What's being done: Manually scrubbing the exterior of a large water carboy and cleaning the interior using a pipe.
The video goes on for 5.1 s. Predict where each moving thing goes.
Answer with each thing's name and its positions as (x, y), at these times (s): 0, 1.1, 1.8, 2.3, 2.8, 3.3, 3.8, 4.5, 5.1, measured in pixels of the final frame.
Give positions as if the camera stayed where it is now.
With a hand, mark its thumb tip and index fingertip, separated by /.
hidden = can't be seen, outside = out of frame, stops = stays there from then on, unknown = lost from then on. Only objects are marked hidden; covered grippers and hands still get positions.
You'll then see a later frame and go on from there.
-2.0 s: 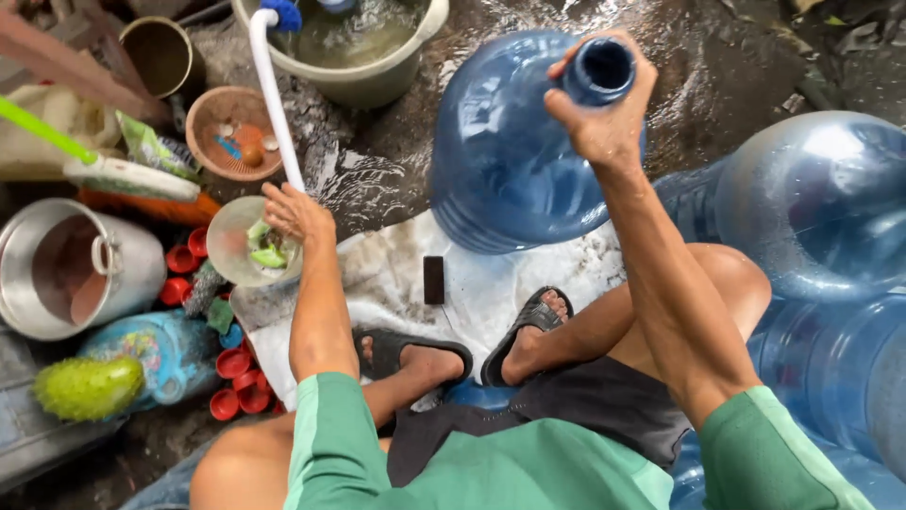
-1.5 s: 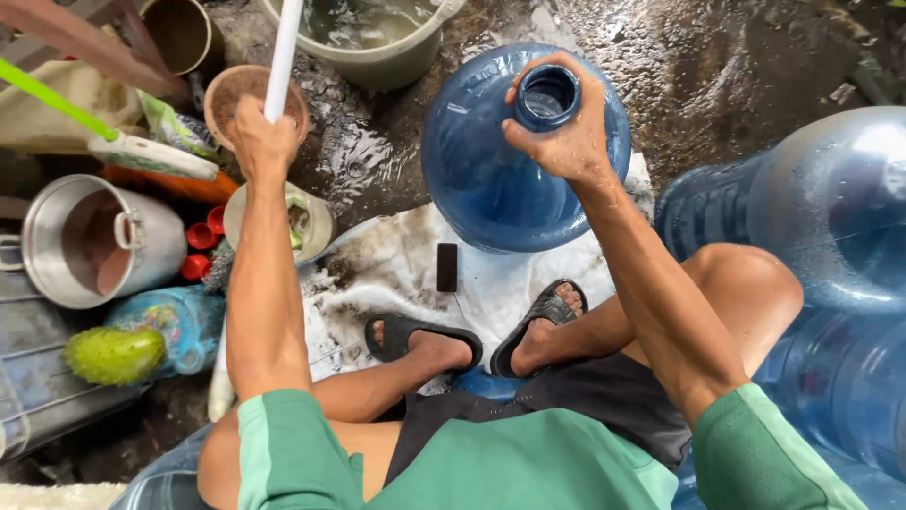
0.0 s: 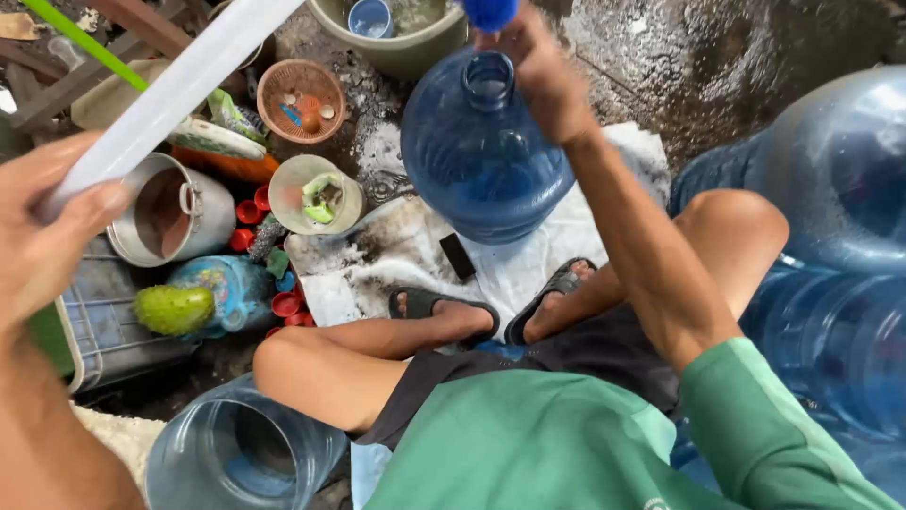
large blue water carboy: (487, 146) hidden hidden (477, 157) (501, 193) (491, 200) (482, 192) (475, 192) (508, 186)
white pipe with blue scrubber tip: (177, 92) hidden hidden (504, 59) (583, 96) (591, 98) (589, 103) (581, 100) (593, 112)

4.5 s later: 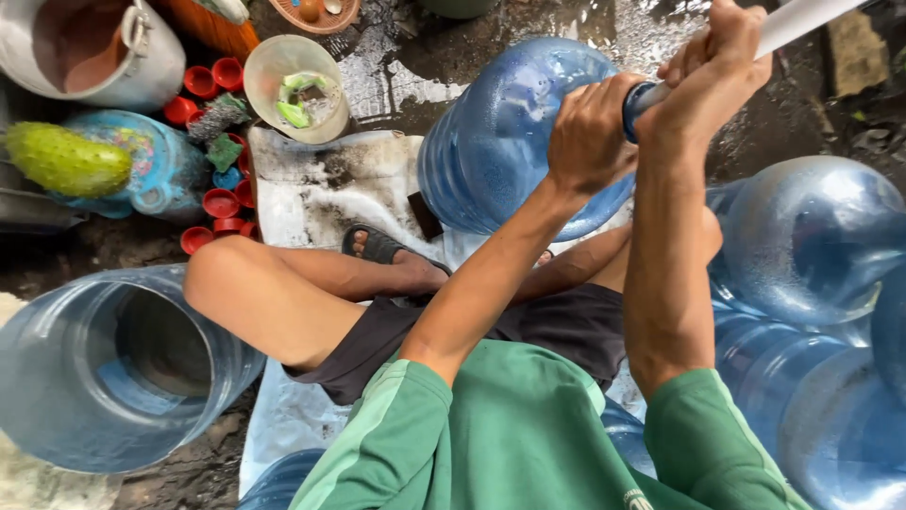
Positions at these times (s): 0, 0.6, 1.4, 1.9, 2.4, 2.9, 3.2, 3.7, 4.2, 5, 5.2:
large blue water carboy: (524, 139) (565, 143) (559, 147) (556, 148) (527, 131) (536, 120) (532, 120) (524, 127) (527, 123) (561, 107) (579, 120)
white pipe with blue scrubber tip: (694, 74) (679, 96) (715, 104) (739, 109) (740, 119) (744, 110) (742, 98) (728, 125) (730, 122) (674, 68) (657, 89)
left hand: (657, 131)/(642, 85) (656, 137)/(656, 94) (705, 147)/(695, 105) (691, 161)/(693, 95) (678, 160)/(697, 107) (693, 143)/(698, 102) (692, 146)/(687, 85) (676, 148)/(669, 100) (676, 145)/(666, 88) (670, 107)/(669, 63) (637, 71)/(624, 66)
right hand: (720, 15)/(723, 62) (683, 48)/(682, 75) unknown

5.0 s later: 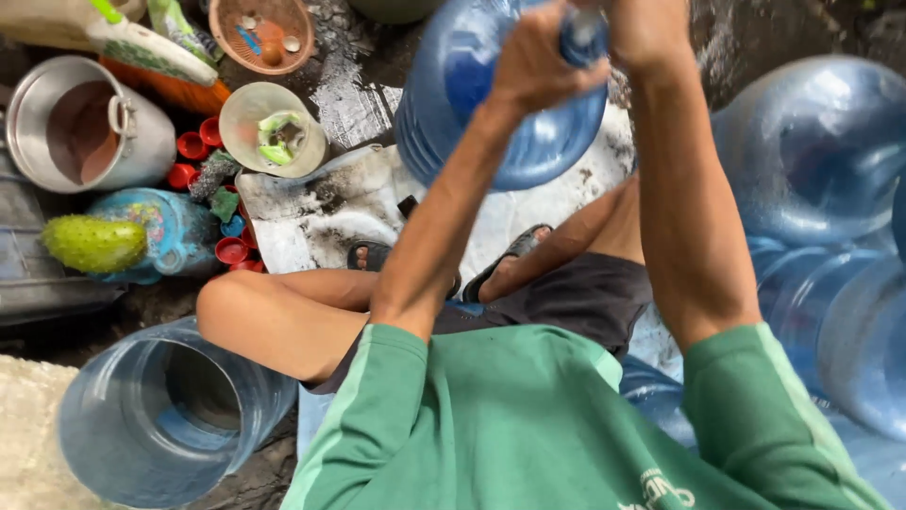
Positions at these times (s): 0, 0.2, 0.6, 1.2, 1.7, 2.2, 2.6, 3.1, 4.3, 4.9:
large blue water carboy: (498, 88) (520, 96) (544, 110) (559, 105) (487, 98) (475, 107) (501, 99) (500, 119) (504, 103) (506, 109)
white pipe with blue scrubber tip: (587, 21) (577, 47) (555, 101) outside (382, 186) (429, 227) (468, 222) (463, 233) (462, 218) (467, 232)
left hand: (603, 59)/(590, 17) (564, 32)/(547, 31) (558, 60)/(523, 40) (538, 50)/(517, 20) (402, 187)/(362, 187) (428, 209)/(434, 232) (474, 210)/(477, 221) (479, 223)/(481, 238) (474, 220)/(473, 227) (478, 225)/(473, 218)
right hand: (644, 8)/(680, 35) (646, 36)/(671, 53) (623, 41)/(633, 33) (484, 78)/(504, 9) (399, 200)/(373, 161) (433, 197)/(432, 209) (459, 193)/(471, 193) (457, 185)/(468, 188) (459, 173)/(456, 180) (462, 173)/(459, 178)

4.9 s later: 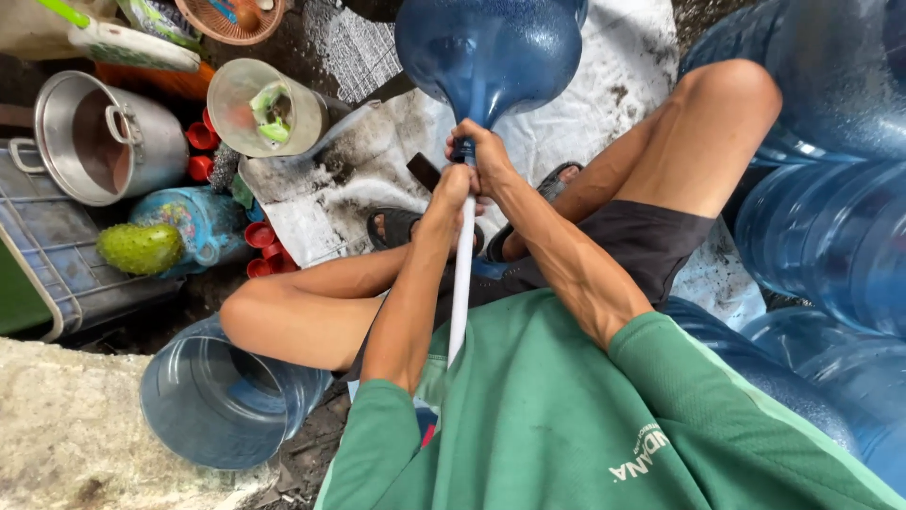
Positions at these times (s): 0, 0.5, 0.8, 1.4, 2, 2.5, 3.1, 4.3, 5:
large blue water carboy: (490, 40) (490, 26) (487, 27) (494, 22) (491, 22) (497, 20) (491, 29) (484, 27) (490, 12)
white pipe with blue scrubber tip: (469, 191) (456, 213) (459, 183) (465, 200) (454, 189) (463, 195) (451, 196) (452, 217) (456, 196)
left hand: (479, 183)/(475, 174) (471, 188)/(474, 188) (480, 172)/(474, 183) (484, 176)/(478, 190) (472, 173)/(470, 186) (486, 184)/(485, 196) (474, 183)/(471, 192) (470, 191)/(457, 199) (480, 178)/(477, 188)
right hand: (449, 128)/(449, 133) (449, 135)/(451, 140) (448, 134)/(449, 140) (454, 132)/(456, 141) (450, 132)/(457, 142) (458, 129)/(458, 135) (450, 127)/(462, 130) (443, 117)/(464, 119) (451, 134)/(455, 135)

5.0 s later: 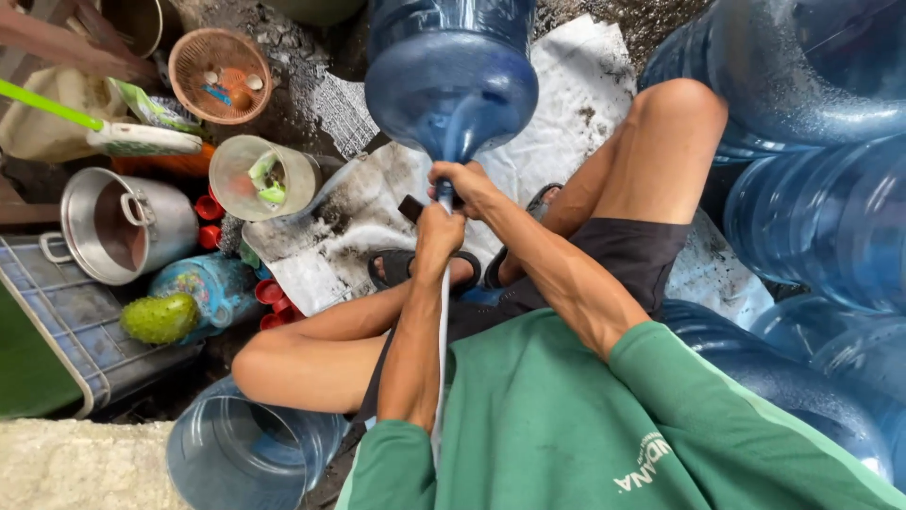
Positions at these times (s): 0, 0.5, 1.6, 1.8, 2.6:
large blue water carboy: (452, 68) (452, 70) (445, 74) (448, 72) (453, 89)
white pipe with blue scrubber tip: (444, 234) (440, 241) (433, 242) (437, 262) (455, 250)
left hand: (464, 214)/(464, 223) (461, 223)/(453, 227) (453, 229)/(453, 233) (465, 239)/(450, 234) (475, 223)/(473, 229)
right hand: (431, 178)/(437, 178) (424, 178)/(434, 181) (418, 169)/(421, 174) (420, 173)/(428, 178) (432, 171)/(462, 169)

